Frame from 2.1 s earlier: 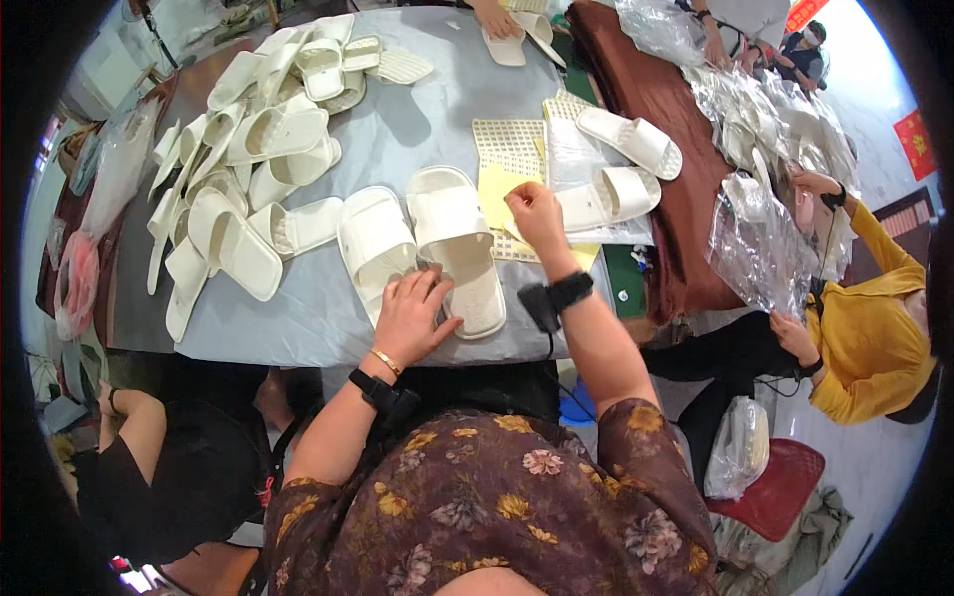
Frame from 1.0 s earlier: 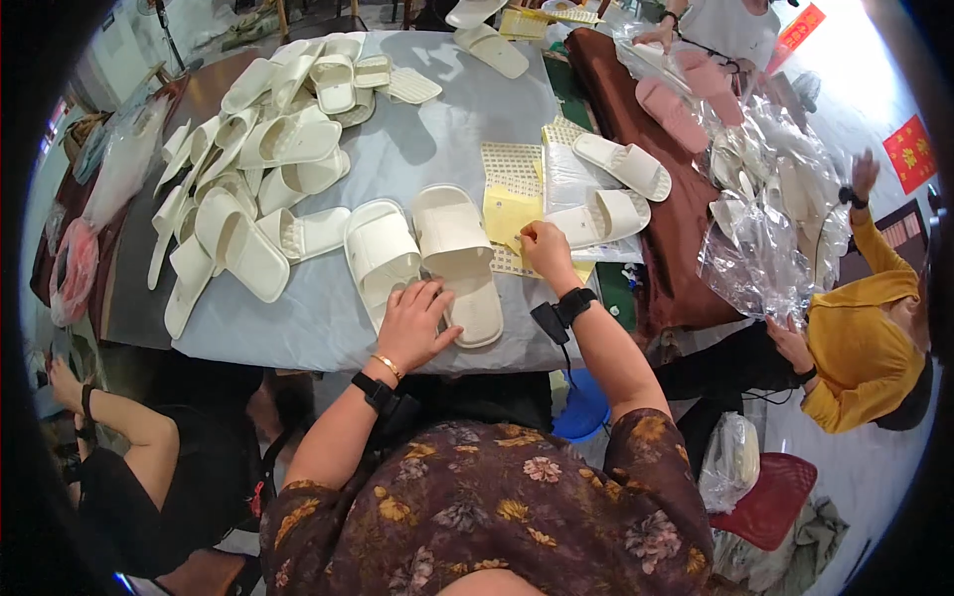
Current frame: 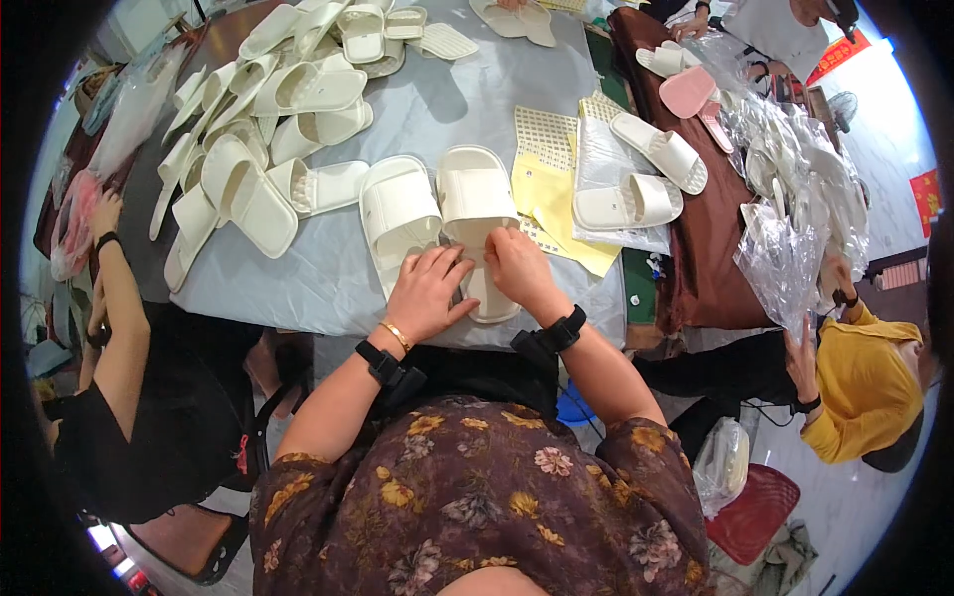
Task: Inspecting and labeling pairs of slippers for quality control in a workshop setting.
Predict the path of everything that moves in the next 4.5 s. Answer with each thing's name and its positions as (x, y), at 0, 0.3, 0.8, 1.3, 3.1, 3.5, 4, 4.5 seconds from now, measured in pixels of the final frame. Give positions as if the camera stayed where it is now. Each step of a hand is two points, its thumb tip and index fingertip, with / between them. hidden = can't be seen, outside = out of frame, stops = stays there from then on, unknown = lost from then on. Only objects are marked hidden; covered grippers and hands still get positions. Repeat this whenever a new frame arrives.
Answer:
pair of cream slippers: (441, 232) (441, 232) (441, 232) (437, 238) (302, 90) stops
left hand: (475, 302)/(470, 265) (473, 301)/(469, 263) (457, 275)/(450, 250) (468, 251)/(441, 231) (414, 287)/(399, 260) stops
right hand: (491, 255)/(494, 251) (491, 247)/(499, 245) (535, 264)/(541, 265) (532, 281)/(534, 278) (589, 137)/(639, 107) (638, 121)/(648, 114) (614, 123)/(618, 114) (656, 77)/(652, 81)

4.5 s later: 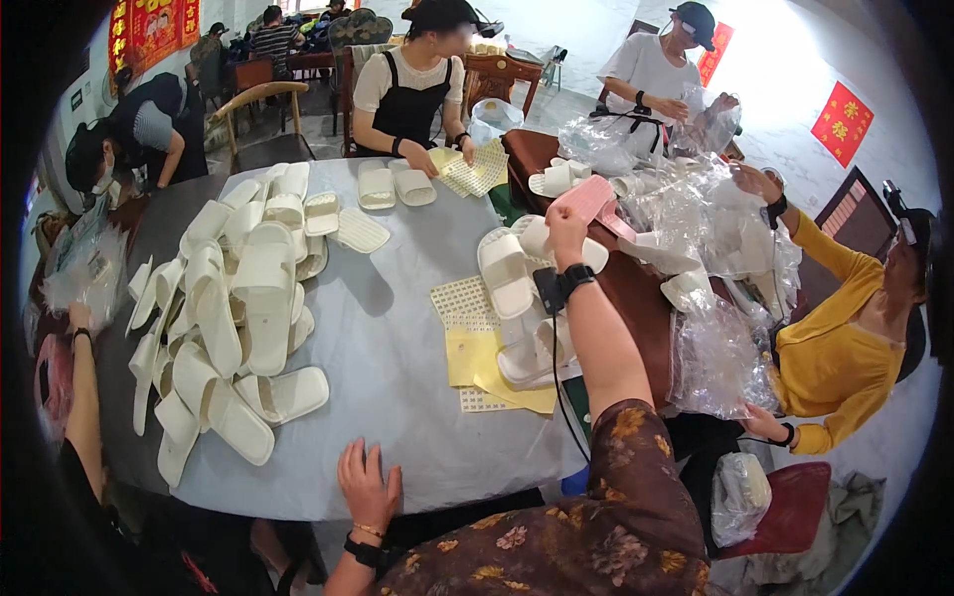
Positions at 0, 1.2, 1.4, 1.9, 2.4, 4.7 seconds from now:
cream slipper with bumpy insole: (504, 273) (376, 452) (382, 447) (387, 444) (379, 422) (379, 422)
cream slipper with bumpy insole: (574, 249) (435, 435) (441, 433) (441, 429) (446, 424) (440, 413)
clear plastic bag: hidden (703, 390) (703, 390) (703, 390) (703, 390) outside
left hand: (394, 470)/(375, 449) (378, 473)/(342, 440) (388, 468)/(346, 435) (404, 481)/(386, 455) (439, 485)/(426, 461) (379, 462)/(369, 449)
right hand: (553, 207)/(551, 210) (465, 440)/(471, 420) (461, 425)/(464, 406) (473, 438)/(473, 430) (466, 439)/(468, 433) outside

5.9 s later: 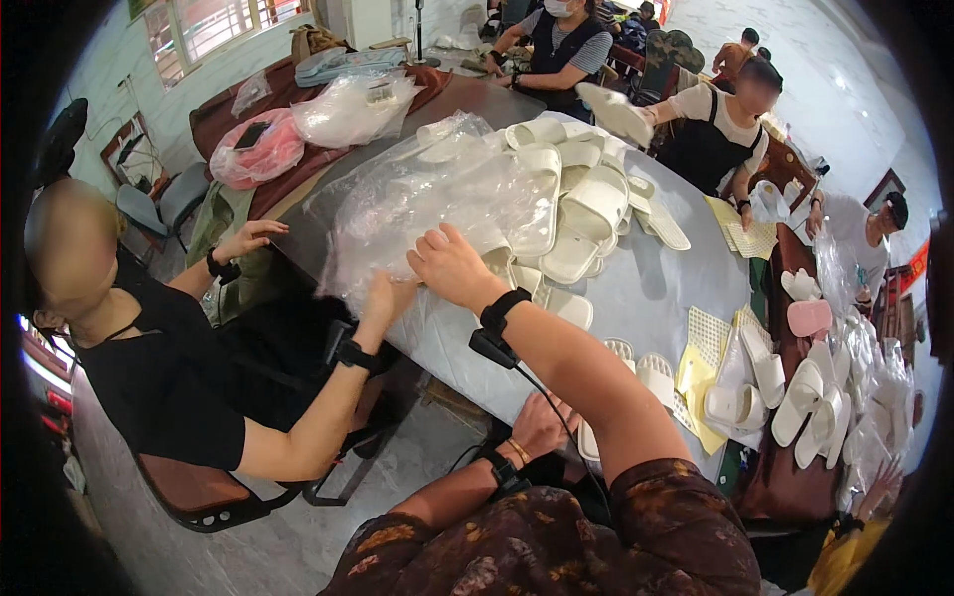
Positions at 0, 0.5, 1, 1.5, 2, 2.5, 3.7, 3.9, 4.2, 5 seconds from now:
cream slipper with bumpy insole: (614, 362) (614, 362) (607, 388) (600, 382) (611, 374) stops
cream slipper with bumpy insole: (656, 384) (656, 384) (656, 384) (648, 406) stops
clear plastic bag: (425, 201) (468, 185) stops
left hand: (578, 414)/(576, 405) (568, 410)/(566, 391) (585, 409)/(584, 367) (578, 402)/(583, 365) (616, 441)/(631, 419) (616, 443)/(623, 404) (619, 445)/(627, 405) (621, 445)/(627, 404) (622, 446)/(626, 404) (625, 422)/(624, 404)
right hand: (425, 268)/(418, 255) (600, 389)/(599, 367) (650, 461)/(668, 445) (633, 440)/(645, 420) (662, 452)/(665, 444) (642, 423)/(643, 418) (641, 422)/(642, 423) (639, 422)/(642, 421) (640, 421)/(648, 418) (645, 431)/(648, 431)

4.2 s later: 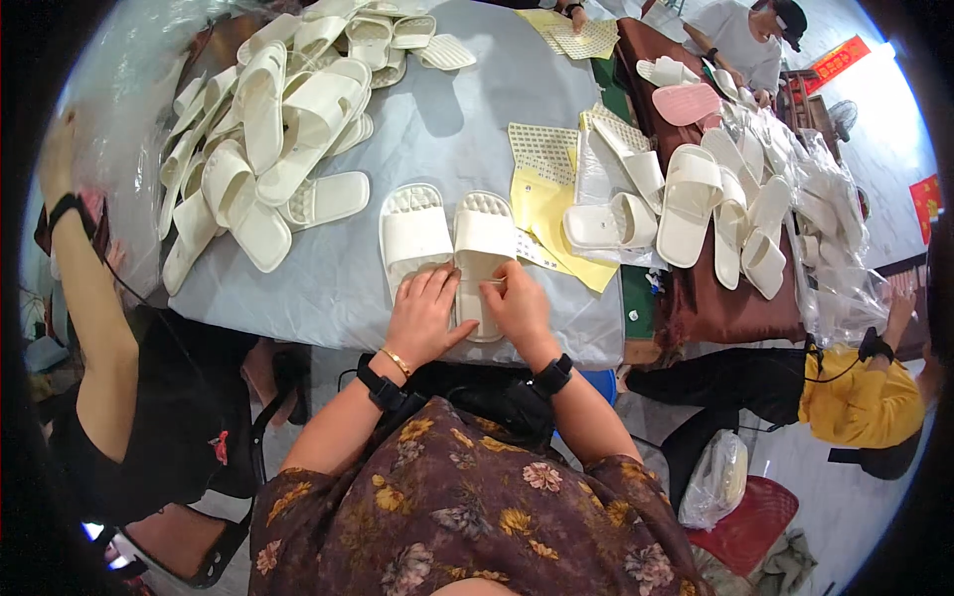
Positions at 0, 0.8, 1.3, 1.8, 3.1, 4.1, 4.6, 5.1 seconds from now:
cream slipper with bumpy insole: (416, 246) (418, 243) (390, 202) (351, 223) hidden hidden hidden hidden
cream slipper with bumpy insole: (484, 256) (484, 256) (440, 217) (421, 234) hidden hidden hidden hidden
cream slipper with herringbone sole: (689, 204) (689, 204) (689, 204) (689, 204) (675, 195) (395, 276) (420, 271) (405, 262)
cream slipper with herringbone sole: (729, 228) (729, 228) (729, 228) (729, 228) (726, 221) (495, 256) (488, 254) (488, 251)
left hand: (475, 322)/(458, 272) (464, 294)/(456, 272) (375, 247)/(395, 224) (364, 286)/(365, 250) (405, 307)/(398, 281) (392, 292)/(349, 255) (440, 304)/(433, 261) (480, 320)/(472, 276)
right hand: (492, 283)/(501, 276) (504, 292)/(509, 290) (507, 289)/(512, 291) (509, 288)/(513, 290) (686, 210)/(697, 201) (507, 288)/(514, 263) (505, 296)/(509, 274) (501, 287)/(499, 282)

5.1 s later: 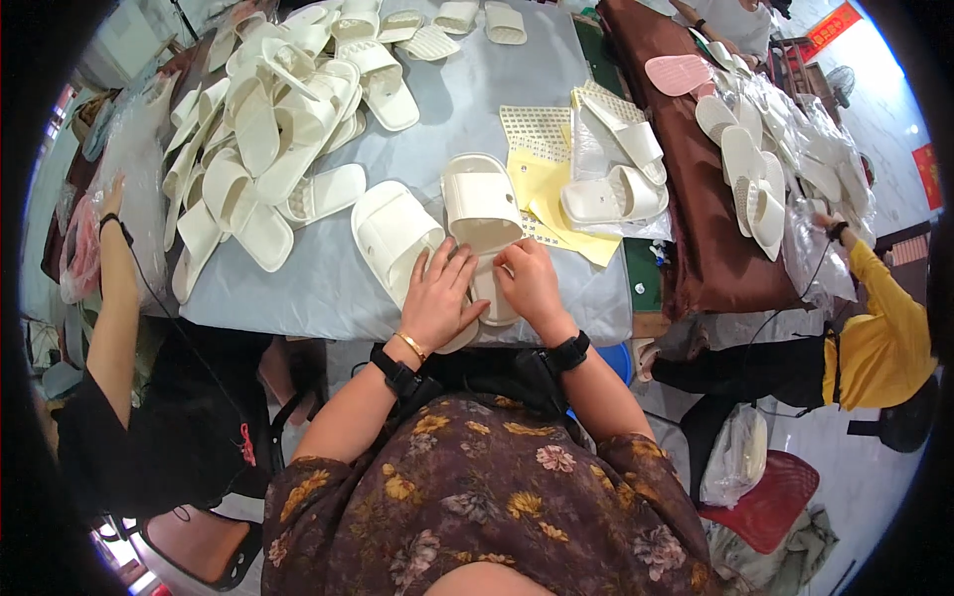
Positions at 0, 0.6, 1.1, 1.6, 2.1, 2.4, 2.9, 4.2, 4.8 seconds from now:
cream slipper with herringbone sole: (405, 250) (405, 250) (405, 250) (405, 250) (405, 250) (405, 250) (408, 223) hidden hidden
left hand: (485, 302)/(473, 258) (484, 302)/(474, 258) (487, 297)/(476, 254) (486, 305)/(476, 262) (474, 294)/(468, 264) (474, 279)/(459, 252) (483, 246)/(445, 202) unknown
right hand: (503, 267)/(501, 262) (504, 263)/(506, 260) (511, 249)/(516, 240) (508, 264)/(514, 249) (524, 260)/(525, 247) stops

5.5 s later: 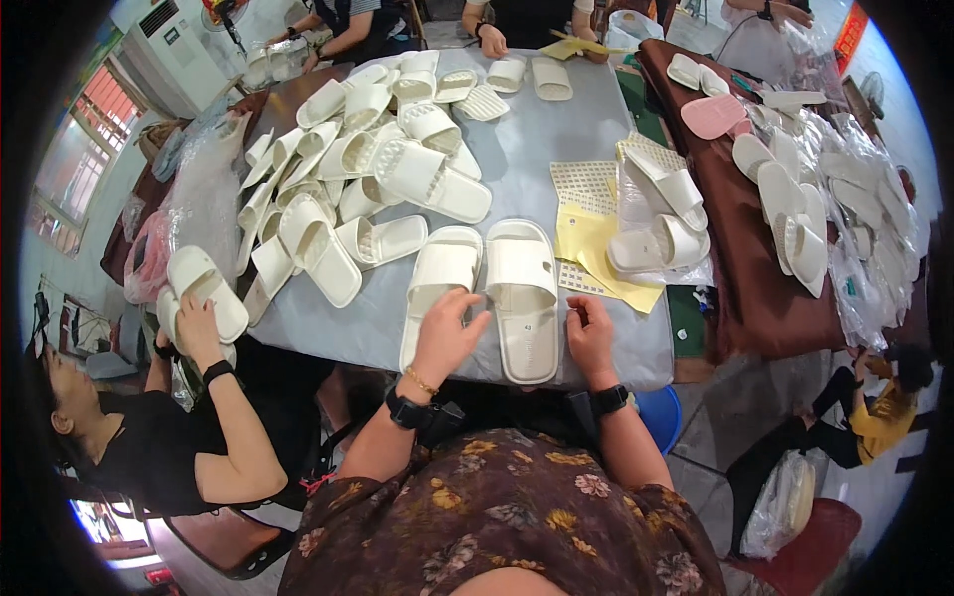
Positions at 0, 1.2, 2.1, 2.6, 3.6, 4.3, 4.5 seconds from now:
cream slipper with herringbone sole: (441, 292) (427, 261) (350, 165) hidden hidden hidden hidden
cream slipper with herringbone sole: (523, 298) (490, 301) (404, 206) (406, 150) stops
cream slipper with bumpy insole: hidden hidden (793, 206) (793, 206) (751, 223) (465, 324) (474, 323)
cream slipper with bumpy insole: hidden hidden (807, 252) (807, 252) (782, 203) (544, 320) (533, 318)
left hand: (489, 321)/(479, 306) (458, 282)/(447, 288) (364, 187)/(352, 190) (397, 282)/(391, 262) (481, 357)/(486, 318) (443, 319)/(432, 302) (462, 327)/(443, 301)
right hand: (574, 312)/(572, 303) (569, 319)/(566, 315) (560, 320)/(558, 312) (705, 253)/(711, 241) (767, 269)/(764, 218) (580, 318)/(583, 303) (564, 314)/(568, 293)

